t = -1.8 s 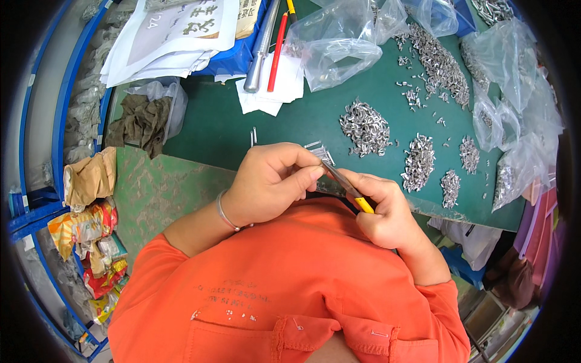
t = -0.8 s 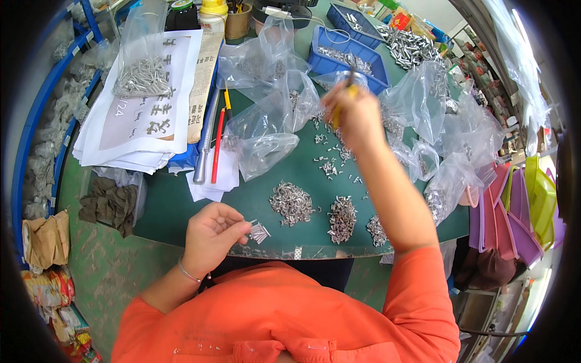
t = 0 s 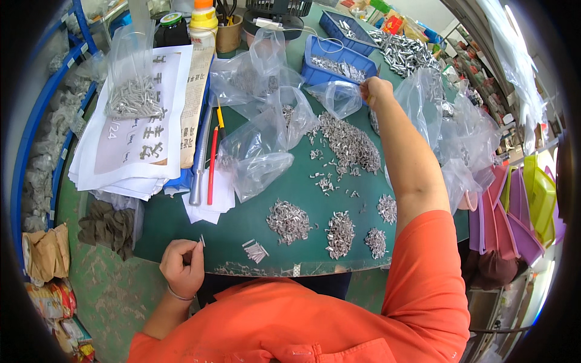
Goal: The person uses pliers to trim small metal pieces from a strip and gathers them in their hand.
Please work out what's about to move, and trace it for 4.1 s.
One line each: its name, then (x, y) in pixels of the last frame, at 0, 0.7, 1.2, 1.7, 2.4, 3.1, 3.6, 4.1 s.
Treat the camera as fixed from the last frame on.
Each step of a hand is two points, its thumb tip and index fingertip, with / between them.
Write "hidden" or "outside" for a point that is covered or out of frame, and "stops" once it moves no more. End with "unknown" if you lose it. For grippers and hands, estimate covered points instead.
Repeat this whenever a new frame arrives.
yellow-handled pliers: (354, 110) (365, 110) (325, 237) (288, 267) (285, 273) (305, 256) stops
short metal pin: (203, 239) (203, 239) (217, 234) (254, 255) (253, 262) (250, 236) stops
left hand: (197, 243)/(192, 246) (193, 234)/(193, 228) (211, 234)/(208, 232) (250, 257)/(251, 253) (248, 267)/(251, 264) (242, 238)/(242, 235) (209, 246)/(201, 242) (205, 252)/(197, 248)
right hand: (364, 82)/(362, 81) (354, 113)/(351, 102) (308, 250)/(305, 236) (299, 276)/(279, 254) (298, 282)/(272, 262) (309, 274)/(287, 248) stops

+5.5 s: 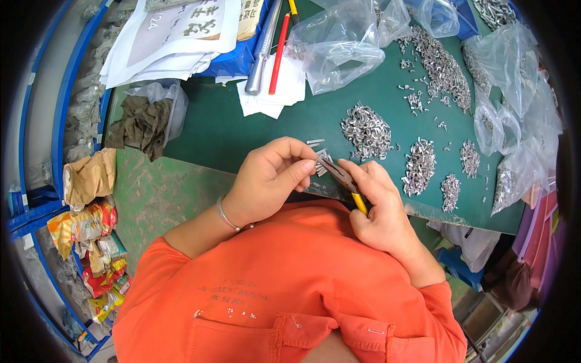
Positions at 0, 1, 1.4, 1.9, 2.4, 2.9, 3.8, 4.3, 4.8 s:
yellow-handled pliers: (350, 186) (350, 191) (348, 189) (349, 192) (388, 181) (378, 180) stops
short metal pin: (318, 161) (319, 166) (318, 165) (318, 166) (313, 146) hidden hidden hidden hidden
left hand: (310, 162)/(313, 159) (310, 166)/(314, 167) (309, 164)/(312, 166) (309, 166)/(312, 168) (302, 147)/(300, 143) (309, 151)/(312, 146) (327, 164)/(331, 158) (308, 138)/(309, 135) (291, 140)/(296, 136)
right hand: (361, 206)/(343, 162) (362, 209)/(338, 169) (358, 200)/(342, 162) (359, 205)/(336, 166) (384, 201)/(378, 158) (378, 199)/(371, 159) stops

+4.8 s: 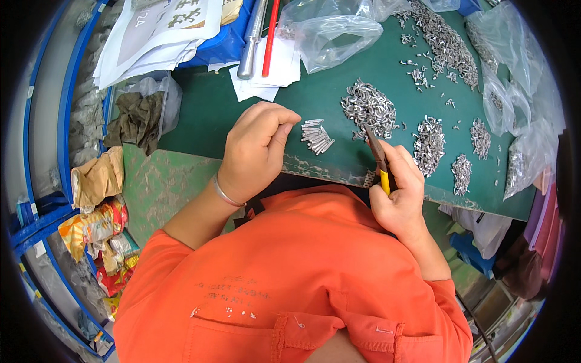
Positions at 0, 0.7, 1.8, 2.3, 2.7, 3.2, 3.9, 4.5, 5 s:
yellow-handled pliers: (381, 162) (370, 170) (360, 171) (355, 166) (360, 164) (361, 168) (359, 173) (369, 161) (360, 166)
short metal pin: hidden (322, 127) (330, 143) (322, 142) (322, 128) (328, 134) (333, 139) (316, 122) (319, 130)
left hand: (289, 123)/(293, 118) (311, 132)/(308, 123) (320, 150)/(319, 151) (326, 146)/(328, 136) (309, 128)/(313, 103) (307, 130)/(326, 124) (320, 144)/(336, 138) (305, 125)/(315, 114) (303, 124)/(321, 114)
right hand: (383, 183)/(374, 141) (378, 188)/(359, 146) (372, 194)/(342, 147) (371, 172)/(352, 134) (371, 181)/(353, 137) (372, 194)/(342, 146) (369, 208)/(325, 164) (376, 191)/(354, 145) (370, 193)/(347, 150)

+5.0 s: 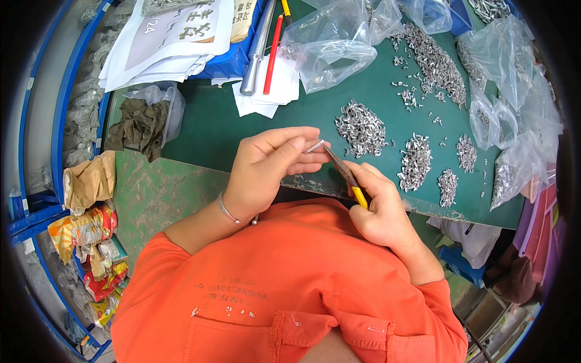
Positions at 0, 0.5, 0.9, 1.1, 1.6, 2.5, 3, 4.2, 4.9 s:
yellow-handled pliers: (351, 180) (377, 174) (377, 173) (376, 174) (375, 173) (373, 173) (374, 173) (372, 172) (379, 126)
short metal pin: hidden hidden hidden hidden hidden hidden hidden (316, 143) (335, 131)
left hand: (300, 141)/(317, 131) (296, 141)/(299, 129) (296, 137)/(304, 129) (292, 133)/(303, 128) (315, 166)/(314, 131) (300, 150)/(303, 141) (299, 160)/(303, 151) (308, 145)/(313, 139) (314, 126)/(318, 124)
right hand: (360, 205)/(339, 165) (373, 205)/(358, 159) (373, 203)/(358, 159) (373, 202)/(358, 160) (373, 201)/(357, 159) (372, 201)/(355, 159) (375, 203)/(356, 158) (371, 200)/(354, 159) (343, 136)/(350, 113)

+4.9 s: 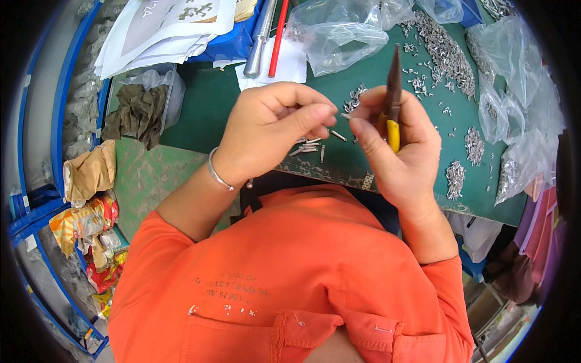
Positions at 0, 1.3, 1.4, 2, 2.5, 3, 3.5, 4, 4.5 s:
yellow-handled pliers: (393, 113) (490, 8) (488, 11) (351, 143) (357, 150) (366, 154) (367, 151) (371, 113) (279, 62)
left hand: (325, 110)/(328, 109) (280, 124)/(281, 120) (281, 122)/(283, 119) (306, 132)/(304, 124) (294, 141)/(296, 132) (289, 141)/(289, 138) (314, 161)/(323, 119) (286, 121)/(287, 113) (283, 134)/(283, 131)
right hand: (354, 122)/(363, 98) outside outside (353, 150)/(351, 133) (347, 158)/(347, 142) (353, 162)/(349, 149) (355, 159)/(351, 147) (352, 142)/(346, 107) (255, 73)/(263, 66)

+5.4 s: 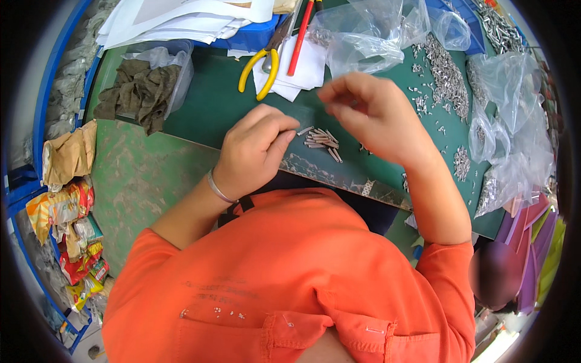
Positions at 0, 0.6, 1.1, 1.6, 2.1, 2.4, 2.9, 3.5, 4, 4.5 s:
bunch of short metal pins: (322, 141) (322, 141) (327, 144) (325, 143) (330, 146) (326, 143) (308, 137) (300, 126) (288, 119) (286, 119)
left hand: (291, 133)/(294, 126) (296, 141)/(300, 137) (310, 153)/(320, 132) (307, 153)/(312, 136) (311, 153)/(322, 131) (312, 148)/(320, 135) (308, 139)/(308, 130) (290, 128)/(308, 110) (272, 99)/(297, 100) (256, 87)/(294, 99)
right hand: (338, 108)/(326, 93) (353, 154)/(354, 145) (341, 162)/(342, 150) (348, 162)/(350, 149) (336, 167)/(343, 139) (334, 157)/(335, 143) (316, 146)/(321, 136) (330, 122)/(323, 103) (326, 146)/(326, 141) (333, 133)/(334, 124)

